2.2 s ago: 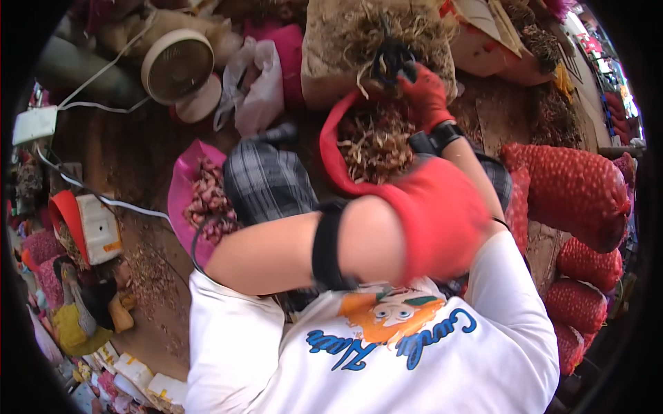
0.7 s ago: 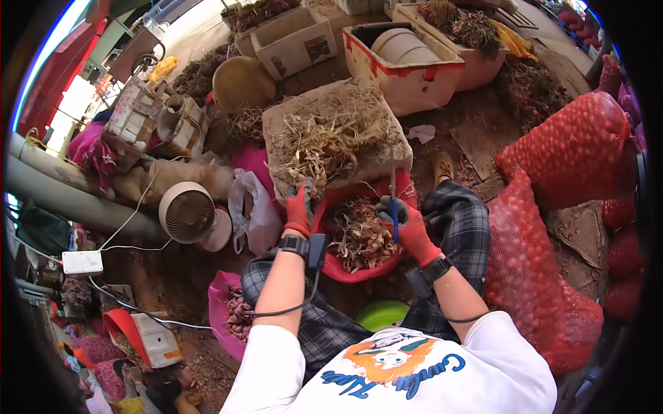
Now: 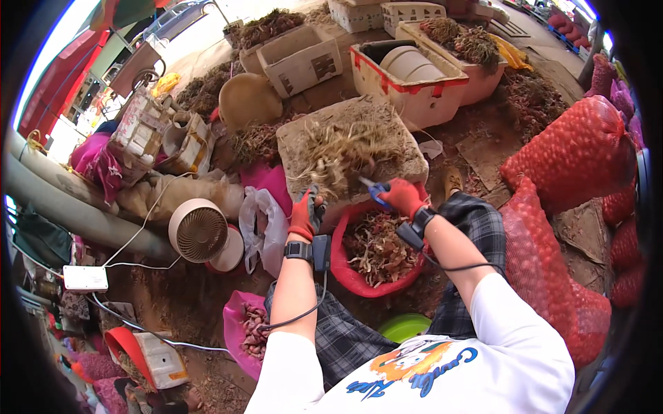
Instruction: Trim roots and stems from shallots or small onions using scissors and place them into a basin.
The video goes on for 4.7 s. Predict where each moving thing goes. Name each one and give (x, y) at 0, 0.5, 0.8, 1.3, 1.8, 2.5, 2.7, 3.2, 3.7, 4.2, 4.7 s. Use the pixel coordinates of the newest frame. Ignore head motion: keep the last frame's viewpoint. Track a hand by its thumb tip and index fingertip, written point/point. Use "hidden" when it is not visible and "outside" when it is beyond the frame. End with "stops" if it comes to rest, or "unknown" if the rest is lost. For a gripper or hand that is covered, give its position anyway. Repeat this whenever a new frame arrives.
blue-handled scissors: (373, 187) (400, 228) (389, 225) (404, 209) (402, 273) (403, 265) (399, 263) (407, 258) (391, 258) (393, 266) (386, 231)
shallot with dry stem: (320, 195) (333, 214) (333, 232) (347, 230) (348, 235) (353, 240) (353, 245) (349, 239) (336, 248) (350, 250) (368, 254)
left hand: (311, 189)/(314, 194) (322, 206)/(332, 204) (335, 222)/(340, 218) (344, 218)/(348, 221) (345, 218)/(350, 222) (350, 225)/(358, 227) (355, 229)/(363, 231) (351, 246)/(352, 229) (344, 251)/(338, 238) (353, 255)/(348, 237) (362, 245)/(368, 240)
right hand: (375, 196)/(387, 190) (397, 252)/(390, 245) (380, 245)/(378, 240) (388, 217)/(387, 211) (398, 280)/(400, 285) (401, 275)/(393, 277) (396, 271)/(389, 271) (403, 271)/(394, 269) (394, 273)/(385, 269) (393, 277)/(388, 278) (378, 245)/(374, 244)

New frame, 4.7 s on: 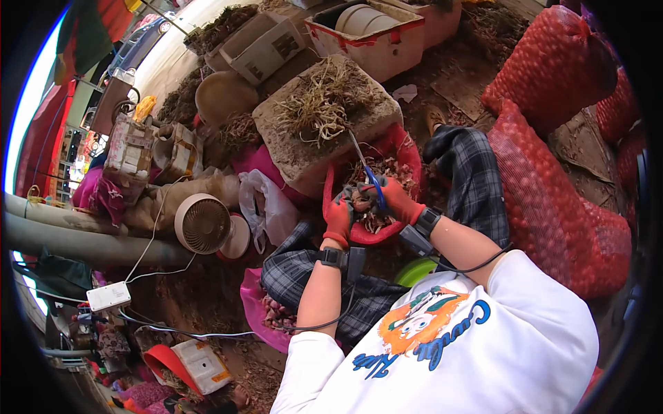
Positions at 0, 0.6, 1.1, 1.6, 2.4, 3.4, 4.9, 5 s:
blue-handled scissors: (369, 172) (387, 169) (380, 166) (374, 184) (377, 204) (382, 211) (393, 210) (394, 209)
shallot with dry stem: (358, 199) (362, 193) (363, 198) (336, 191) (342, 197) (354, 201) (350, 192) (349, 190)
left hand: (352, 192)/(357, 187) (365, 197)/(364, 183) (363, 198)/(363, 187) (331, 185)/(343, 183) (342, 200)/(343, 192) (361, 210)/(363, 199) (350, 191)/(347, 183) (350, 190)/(347, 182)
right hand: (364, 187)/(361, 188) (377, 190)/(372, 188) (373, 191)/(372, 186) (376, 203)/(380, 191) (383, 207)/(378, 223) (383, 229)/(397, 214) (393, 221)/(404, 216) (393, 220)/(404, 217)

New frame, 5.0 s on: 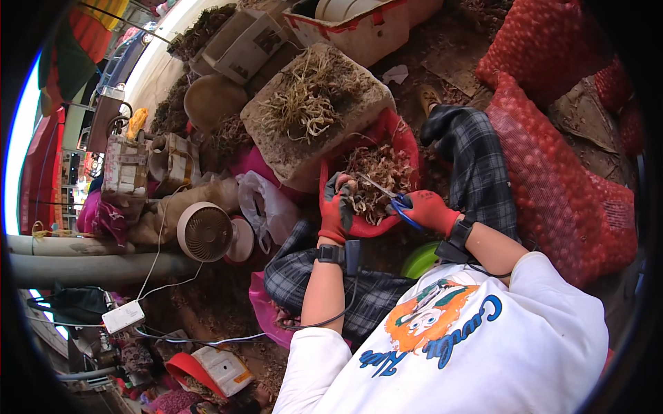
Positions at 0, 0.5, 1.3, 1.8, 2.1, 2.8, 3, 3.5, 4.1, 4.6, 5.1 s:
blue-handled scissors: (394, 199) (392, 203) (386, 161) (400, 183) (396, 202) (398, 203) (397, 200) (379, 177) (375, 160) (365, 139) (365, 143)
shallot with dry stem: (346, 183) (345, 183) (371, 182) (341, 176) (342, 178) (346, 177) (347, 178) (329, 183) (342, 175) (351, 163) (356, 165)
left hand: (346, 183)/(343, 174) (345, 184)/(340, 172) (373, 189)/(370, 171) (352, 188)/(333, 160) (354, 189)/(331, 161) (357, 191)/(337, 163) (358, 190)/(341, 163) (310, 174)/(333, 178) (336, 176)/(339, 168) (357, 176)/(341, 160) (355, 173)/(352, 166)
right hand: (394, 212)/(406, 206) (394, 214)/(398, 209) (381, 174)/(379, 173) (399, 199)/(400, 191) (400, 217)/(400, 211) (399, 219)/(400, 213) (400, 217)/(405, 206) (391, 195)/(389, 171) (376, 174)/(376, 182) (362, 155)/(358, 159) (362, 157)/(361, 165)

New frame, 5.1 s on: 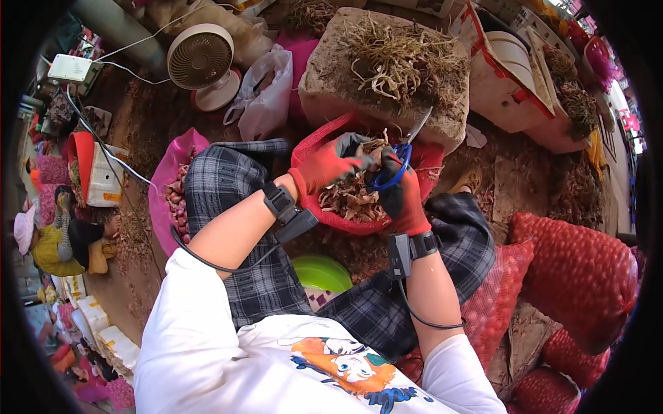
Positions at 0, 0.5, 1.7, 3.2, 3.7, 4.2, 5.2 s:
blue-handled scissors: (402, 152) (387, 151) (398, 143) (409, 144) (396, 148) (370, 156) (391, 158)
shallot with dry stem: (373, 155) (355, 163) (343, 132) (353, 145) (354, 172) (346, 183) (350, 172)
left hand: (364, 160)/(368, 151) (348, 152)/(356, 153) (332, 130)/(346, 131) (346, 145)/(348, 140) (351, 153)/(359, 156) (345, 168)/(352, 171) (345, 163)/(359, 158)
right hand: (386, 158)/(375, 161) (369, 161)/(361, 159) (376, 160)/(379, 158) (381, 160)/(384, 156) (369, 167)/(376, 152) (358, 176)/(364, 167) (365, 176)/(359, 169)

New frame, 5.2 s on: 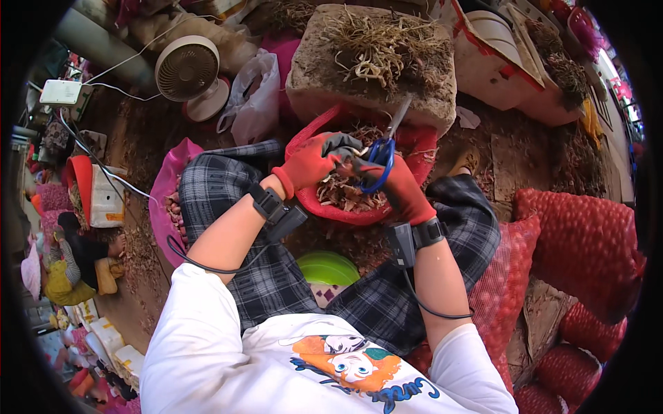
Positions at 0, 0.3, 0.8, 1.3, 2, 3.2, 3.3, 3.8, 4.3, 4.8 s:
blue-handled scissors: (386, 145) (372, 150) (381, 131) (373, 142) (355, 153) (381, 130) (375, 133) (382, 141) (373, 137) (399, 132)
shallot with dry stem: (347, 164) (347, 171) (358, 144) (324, 109) (320, 111) (340, 130) (355, 148) (347, 143) stops
left hand: (342, 155)/(355, 148) (346, 155)/(354, 153) (344, 137)/(355, 145) (312, 108)/(328, 103) (312, 109)/(320, 103) (334, 129)/(346, 129) (350, 148)/(359, 146) (345, 142)/(355, 140) (350, 147)/(358, 140) (351, 145)/(356, 144)
right hand: (363, 165)/(357, 159) (356, 177)/(351, 173) (362, 151)/(359, 146) (358, 159)/(372, 146) (349, 170)/(371, 156) (367, 149)/(375, 140) (364, 147)/(371, 140) (374, 156)/(379, 152) (353, 150)/(359, 148) (379, 145)/(377, 140)

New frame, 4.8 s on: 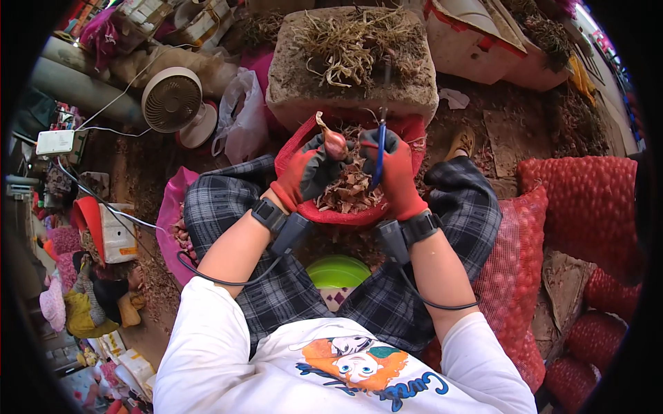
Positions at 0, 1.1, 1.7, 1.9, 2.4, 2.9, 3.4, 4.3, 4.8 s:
blue-handled scissors: (382, 127) (381, 135) (348, 149) (396, 136) (389, 134) (391, 135) (412, 131) (472, 92) (462, 106)
shallot with dry stem: (335, 144) (343, 144) (330, 152) (353, 138) (356, 147) (354, 148) (374, 122) hidden hidden
left hand: (338, 149)/(344, 146) (329, 145)/(324, 137) (327, 137)/(332, 131) (327, 113)/(337, 112) (355, 153)/(363, 145) (357, 159)/(356, 133) (354, 158)/(362, 151) (332, 143)/(335, 133) (396, 134)/(392, 135)
right hand: (365, 144)/(363, 140) (359, 148)/(362, 138) (335, 162)/(346, 147) (366, 142)/(369, 136) (362, 153)/(363, 139) (366, 151)/(363, 145) (375, 159)/(373, 148) (445, 96)/(432, 94) (446, 101)/(434, 105)

